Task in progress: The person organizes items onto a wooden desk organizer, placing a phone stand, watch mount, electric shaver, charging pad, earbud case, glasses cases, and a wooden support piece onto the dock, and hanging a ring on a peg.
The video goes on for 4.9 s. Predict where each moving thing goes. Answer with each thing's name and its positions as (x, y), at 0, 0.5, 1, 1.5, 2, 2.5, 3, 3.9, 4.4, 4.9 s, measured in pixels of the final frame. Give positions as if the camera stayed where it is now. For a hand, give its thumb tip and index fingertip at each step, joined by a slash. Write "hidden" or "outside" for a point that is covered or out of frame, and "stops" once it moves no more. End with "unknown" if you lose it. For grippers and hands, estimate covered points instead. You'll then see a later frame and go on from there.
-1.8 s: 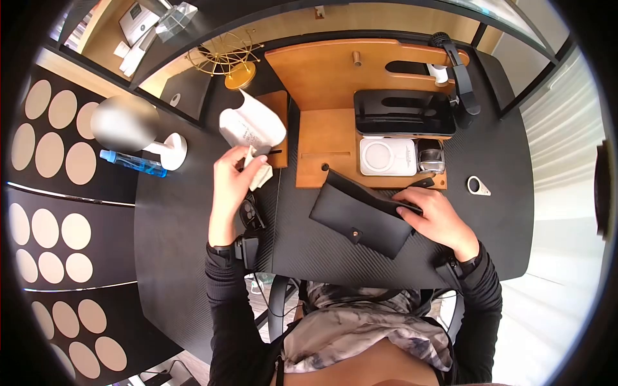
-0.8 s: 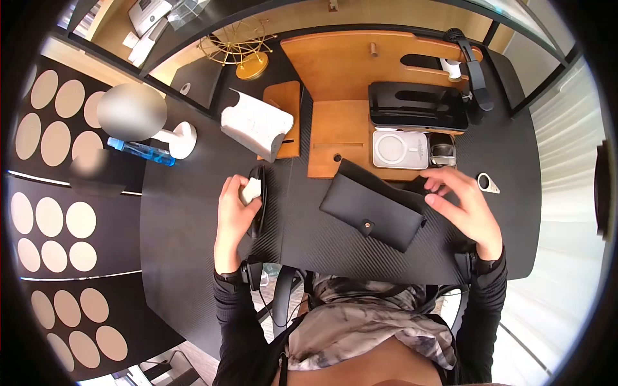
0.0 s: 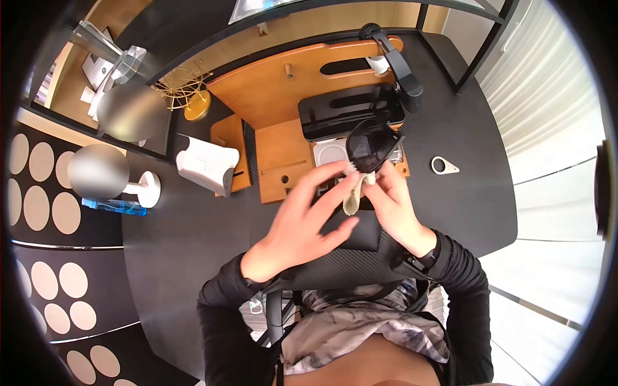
black leather glasses case: (355, 230) (318, 225) (320, 228) (329, 238) (336, 227) (330, 218) (310, 190) (291, 196) (281, 198) (284, 212)
cream cleaning cloth: (355, 191) (336, 227) (357, 228) (357, 233) (345, 238) hidden hidden hidden hidden hidden
black sunglasses: (363, 162) (335, 217) (345, 210) (336, 213) (323, 228) hidden hidden hidden hidden hidden
left hand: (349, 219)/(356, 177) (317, 249)/(311, 213) (305, 242)/(312, 241) (309, 245)/(315, 256) (306, 241)/(314, 250) (307, 229)/(307, 230) (309, 231)/(296, 206) (288, 223)/(293, 199) (276, 217)/(290, 193) (274, 218)/(296, 196)
right hand: (359, 180)/(353, 162) (351, 220)/(335, 205) (370, 218)/(362, 208) (365, 221)/(355, 205) (353, 227)/(338, 211) (336, 240)/(309, 215) (328, 221)/(315, 190) (344, 209)/(327, 177) (322, 264)/(299, 252) (329, 260)/(311, 252)

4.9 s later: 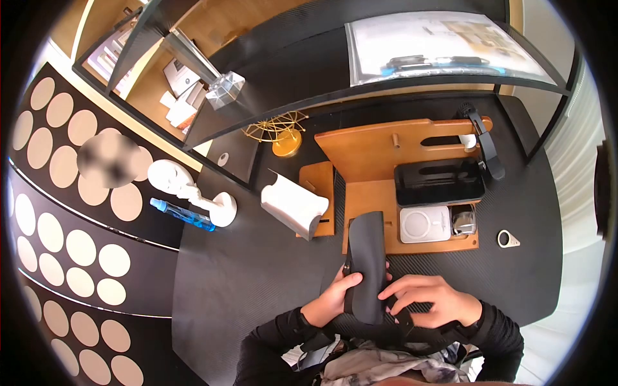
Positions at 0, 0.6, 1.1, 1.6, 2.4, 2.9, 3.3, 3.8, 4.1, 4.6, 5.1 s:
black leather glasses case: (366, 267) (384, 269) (388, 271) (389, 268) (369, 182) (364, 175) (373, 162) stops
gray glasses case with white lining: (294, 206) (294, 206) (294, 206) (294, 206) (294, 206) (294, 206) (299, 213) (283, 221) (287, 214) (306, 205) (361, 188)
left hand: (358, 272)/(377, 253) (383, 290)/(365, 244) (382, 291)/(370, 249) (378, 291)/(378, 255) (347, 190)/(344, 164) (337, 184)/(318, 155) (291, 212)/(306, 184) (279, 217)/(258, 199) (297, 219)/(265, 192) (337, 228)/(307, 179) (352, 212)/(350, 194)
right hand: (399, 317)/(387, 308) (393, 288)/(392, 281) (393, 282)/(397, 275) (391, 283)/(393, 279) (442, 258)/(437, 249) (421, 277)/(412, 270) (421, 280)/(412, 272) (417, 285)/(409, 278) (417, 286)/(409, 281) (432, 275)/(426, 271) (428, 285)/(423, 280)

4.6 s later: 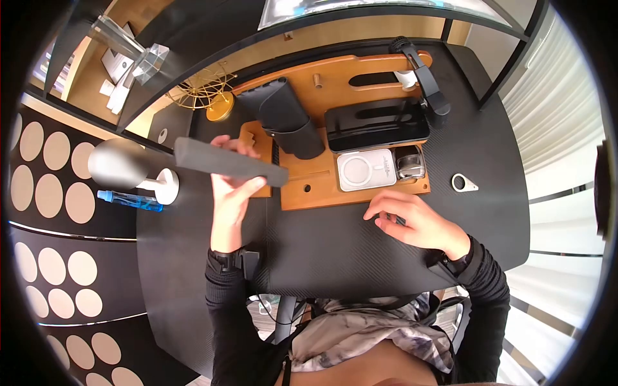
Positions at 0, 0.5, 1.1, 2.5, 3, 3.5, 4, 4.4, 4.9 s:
gray glasses case with white lining: (230, 162) (294, 138) (289, 138) (287, 131) stops
small notched wooden support piece: (247, 139) (247, 139) (247, 139) (245, 155) (250, 178) (251, 179) (255, 180) (262, 179) (230, 190)
slotted wooden stand board: (258, 152) (258, 152) (258, 152) (258, 152) (258, 152) (258, 152) (260, 162) (261, 160) (201, 172)
left hand: (265, 182)/(229, 135) (286, 165)/(282, 147) (283, 158)/(275, 133) (237, 166)/(233, 156) (236, 186)/(238, 172) (236, 188)/(239, 171) (265, 174)/(234, 154) (241, 169)/(228, 156) (201, 200)/(189, 167)
right hand: (379, 223)/(371, 219) (377, 234)/(371, 230) stops

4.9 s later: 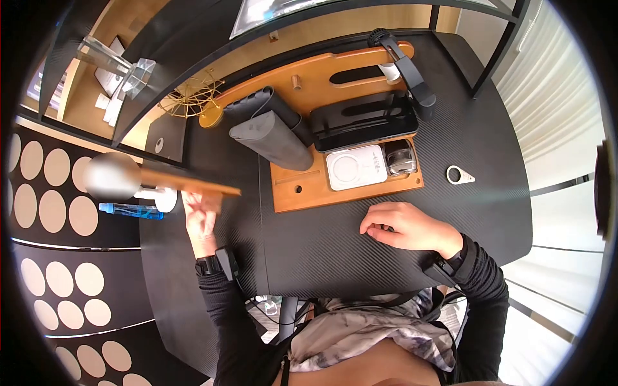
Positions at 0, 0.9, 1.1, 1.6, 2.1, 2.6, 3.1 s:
small notched wooden support piece: (220, 196) (288, 185) (288, 186) (290, 185) (293, 184) (294, 184) hidden
slotted wooden stand board: (188, 182) (272, 160) (274, 161) (268, 156) (264, 159) (260, 160) hidden
silver teardrop-shaped ring: (459, 176) (459, 176) (459, 176) (437, 180) (425, 165) (303, 92) (304, 91)
left hand: (196, 207)/(183, 175) (280, 201)/(265, 167) (281, 202)/(270, 169) (283, 200)/(273, 167) (284, 200)/(277, 167) (287, 200)/(280, 166) unknown
right hand: (372, 233)/(366, 231) (443, 173)/(441, 166) (460, 188)/(463, 164) (441, 189)/(443, 172) (428, 172)/(430, 158) (303, 92)/(309, 89) (306, 92)/(313, 93)

